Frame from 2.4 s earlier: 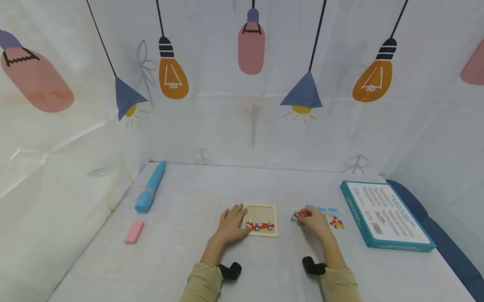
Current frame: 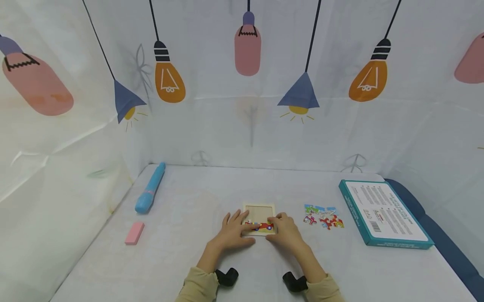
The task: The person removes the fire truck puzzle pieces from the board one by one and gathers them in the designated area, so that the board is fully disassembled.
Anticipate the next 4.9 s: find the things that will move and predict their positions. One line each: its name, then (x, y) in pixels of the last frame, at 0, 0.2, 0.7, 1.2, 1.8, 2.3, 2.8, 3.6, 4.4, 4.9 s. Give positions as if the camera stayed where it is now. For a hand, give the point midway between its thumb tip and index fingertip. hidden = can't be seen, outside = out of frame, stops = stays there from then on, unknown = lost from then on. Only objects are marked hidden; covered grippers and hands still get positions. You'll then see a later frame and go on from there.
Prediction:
truck corner puzzle piece with wheel: (268, 226) (268, 227) (267, 226) (304, 223) (332, 233) (335, 234) stops
right hand: (268, 232) (268, 232) (272, 226) (304, 222) (336, 234) (343, 235) (330, 223) (284, 211) (258, 230) (258, 233)

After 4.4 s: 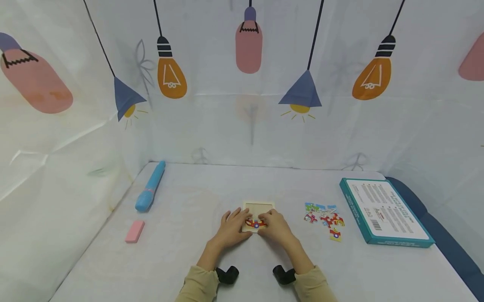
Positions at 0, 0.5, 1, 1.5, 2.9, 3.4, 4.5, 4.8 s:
truck edge puzzle piece with wheel: (258, 225) (258, 225) (258, 225) (259, 223) (314, 224) (312, 224) (316, 227) (316, 227)
right hand: (259, 229) (259, 232) (260, 231) (262, 228) (319, 228) (316, 225) (258, 222) (253, 225)

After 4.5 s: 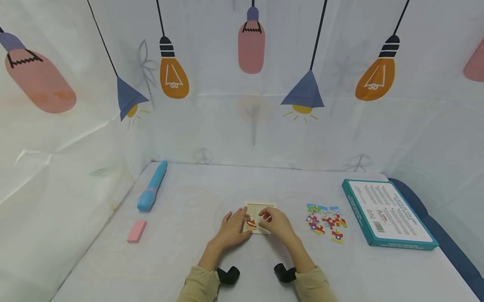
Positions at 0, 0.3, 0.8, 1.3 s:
right hand: (260, 223) (254, 226) (253, 229) (250, 222)

